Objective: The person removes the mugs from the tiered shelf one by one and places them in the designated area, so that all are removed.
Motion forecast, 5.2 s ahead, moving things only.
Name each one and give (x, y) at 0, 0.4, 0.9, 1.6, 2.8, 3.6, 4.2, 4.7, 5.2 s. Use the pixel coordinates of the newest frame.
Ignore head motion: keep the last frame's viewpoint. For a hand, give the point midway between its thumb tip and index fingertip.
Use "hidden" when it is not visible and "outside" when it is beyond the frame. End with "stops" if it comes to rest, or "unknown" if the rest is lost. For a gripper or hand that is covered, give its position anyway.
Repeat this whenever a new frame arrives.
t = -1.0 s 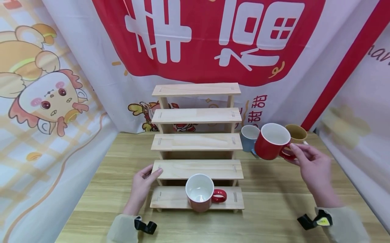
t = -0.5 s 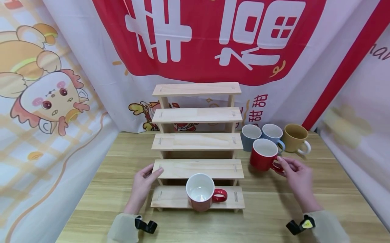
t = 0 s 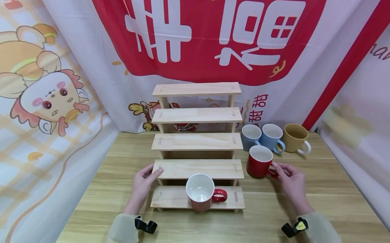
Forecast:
right hand: (270, 163) (268, 165) (269, 165) (257, 158) (219, 190) (212, 190) stops

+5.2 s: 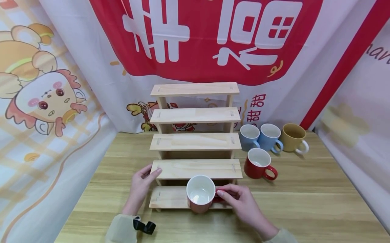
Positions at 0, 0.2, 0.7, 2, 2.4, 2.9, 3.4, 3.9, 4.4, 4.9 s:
red mug with white interior: (200, 194) (201, 193) (202, 192) (251, 176) (276, 158) (302, 142) (299, 150) (288, 155) (282, 160) (281, 160)
right hand: (213, 190) (214, 190) (217, 190) (270, 176) (296, 163) (321, 149) (312, 156) (300, 161) (293, 164) (291, 165)

